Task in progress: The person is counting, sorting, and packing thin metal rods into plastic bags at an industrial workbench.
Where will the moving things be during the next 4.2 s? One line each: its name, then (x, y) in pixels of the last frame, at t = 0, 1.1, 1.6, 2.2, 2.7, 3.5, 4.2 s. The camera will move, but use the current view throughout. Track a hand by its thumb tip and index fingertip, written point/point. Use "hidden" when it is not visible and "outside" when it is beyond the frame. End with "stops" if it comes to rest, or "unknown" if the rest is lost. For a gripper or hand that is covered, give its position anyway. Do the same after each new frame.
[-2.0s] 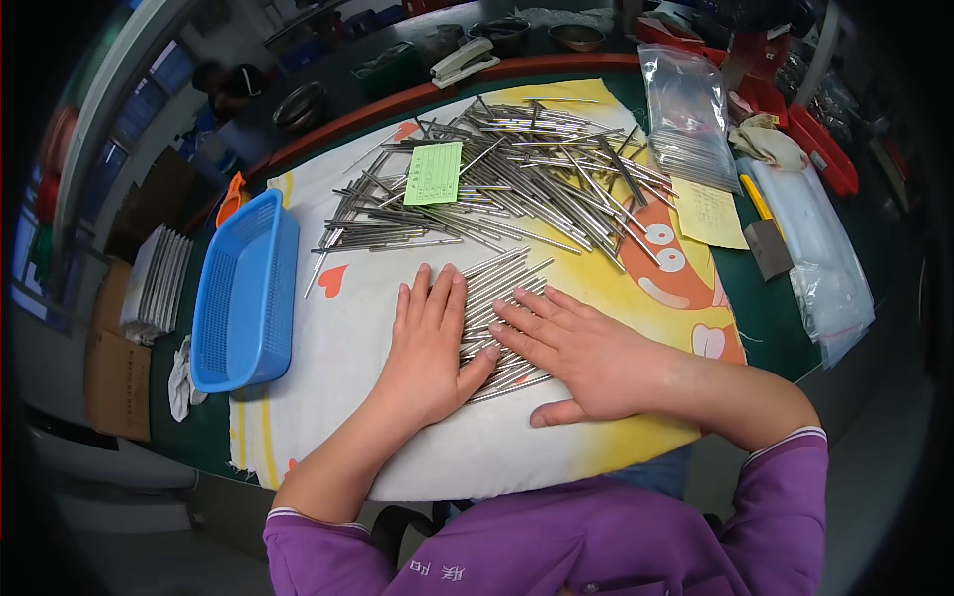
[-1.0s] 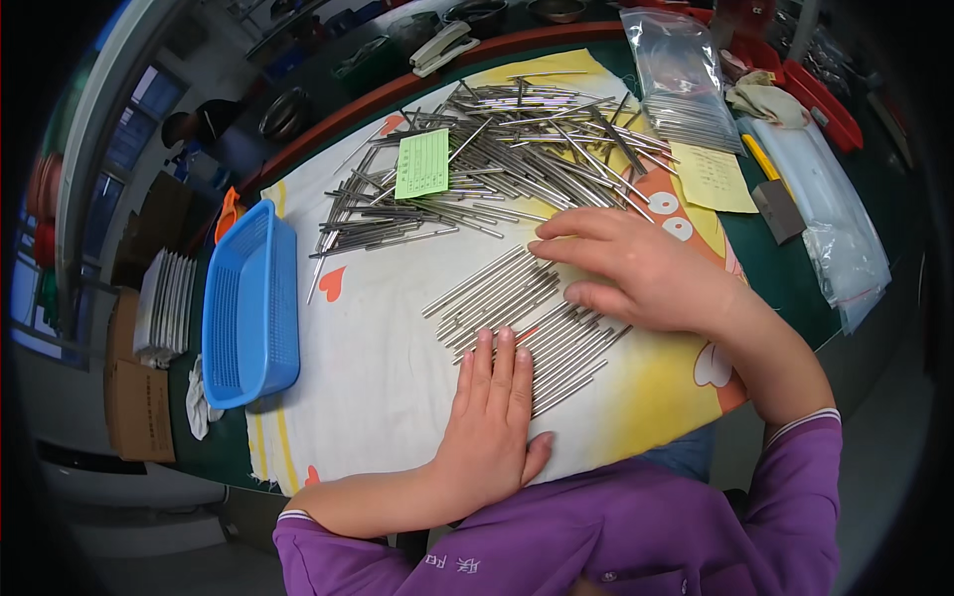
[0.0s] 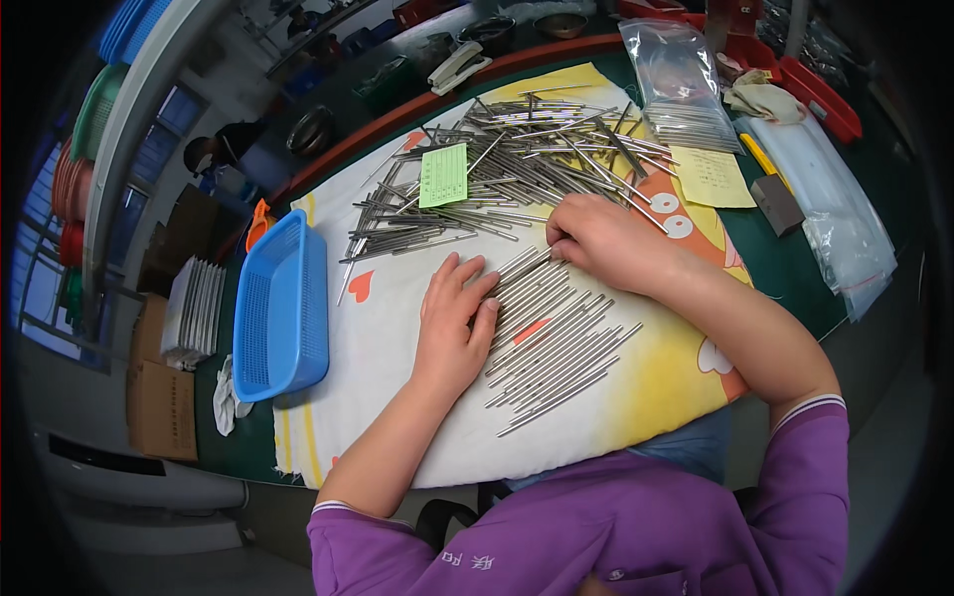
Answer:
dark gray sanding block: (777, 204) (762, 247) (677, 281) (691, 257) (672, 287) (695, 256) (776, 251)
single thin metal rod: (522, 270) (636, 284) (631, 283) (641, 284) (630, 281) (641, 284) (659, 284)
left hand: (488, 303)/(492, 272) (611, 284)/(610, 276) (612, 284)/(615, 275) (614, 283)/(617, 274) (615, 283)/(616, 272) (614, 281)/(616, 271) (629, 278)/(630, 267)
right hand: (560, 252)/(561, 241) (772, 273)/(769, 230) (702, 315)/(681, 279) (706, 298)/(691, 260) (700, 317)/(678, 284) (715, 288)/(698, 252) (769, 264)/(791, 214)

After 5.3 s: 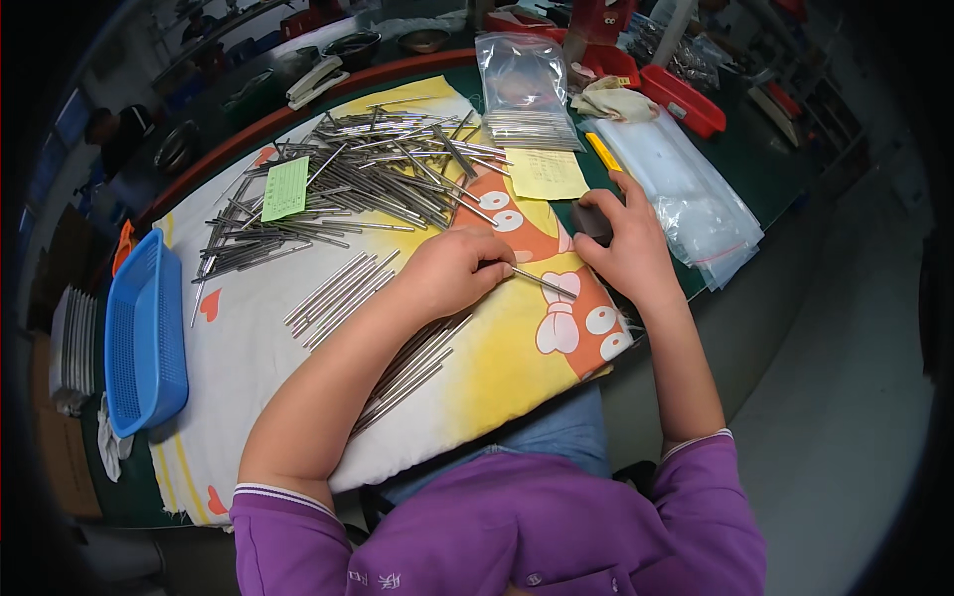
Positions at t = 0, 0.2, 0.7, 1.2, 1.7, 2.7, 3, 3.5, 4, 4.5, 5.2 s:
dark gray sanding block: (592, 222) (605, 210) (605, 224) (557, 264) (560, 246) (569, 244) (578, 241) (575, 251) (566, 256) (555, 265) (604, 213)
single thin metal rod: (529, 277) (529, 276) (530, 276) (520, 274) (527, 274) (528, 273) (527, 274) (528, 276) (523, 277) (520, 274) (500, 238)
left hand: (503, 271)/(502, 263) (506, 271)/(506, 264) (505, 272)/(505, 265) (505, 274)/(505, 267) (502, 271)/(501, 263) (501, 270)/(501, 262) (504, 268)/(506, 261) (502, 270)/(500, 264) (500, 274)/(498, 264) (504, 273)/(506, 264) (470, 245)/(467, 240)
right hand: (585, 237)/(592, 201) (614, 240)/(618, 200) (621, 260)/(623, 206) (583, 316)/(556, 274) (579, 290)/(564, 249) (590, 291)/(573, 256) (601, 281)/(589, 242) (601, 289)/(585, 255) (593, 288)/(580, 252) (586, 298)/(568, 266) (612, 222)/(631, 183)

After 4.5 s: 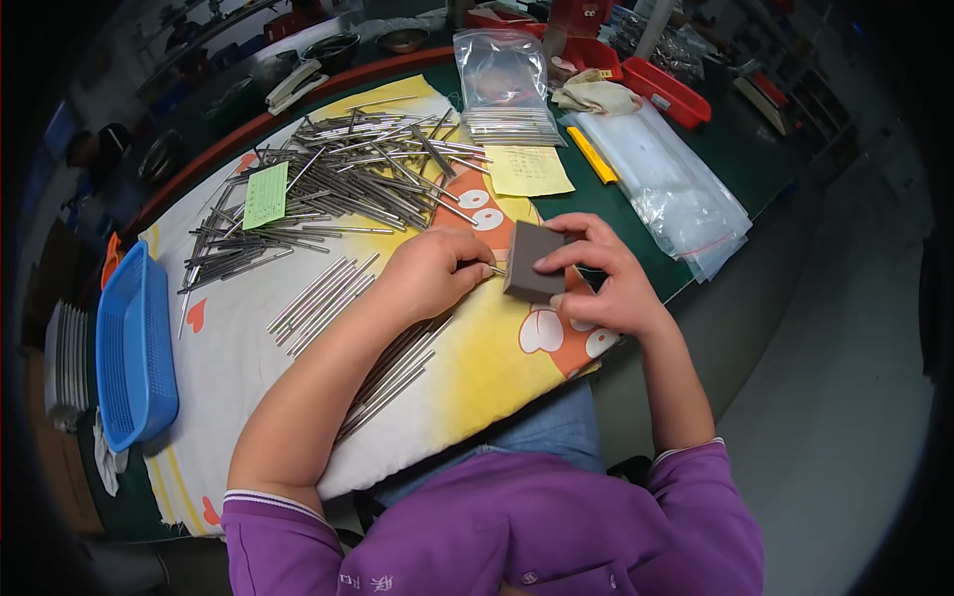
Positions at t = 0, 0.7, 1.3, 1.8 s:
dark gray sanding block: (535, 262) (584, 207) stops
single thin metal rod: (501, 273) (478, 237) (334, 284) (332, 300)
left hand: (485, 272)/(486, 263) (448, 245)/(445, 240) (305, 311)/(304, 304) (314, 320)/(310, 313)
right hand: (568, 295)/(548, 262) (593, 216)/(612, 176) (381, 230)/(380, 223) (374, 275)/(370, 264)

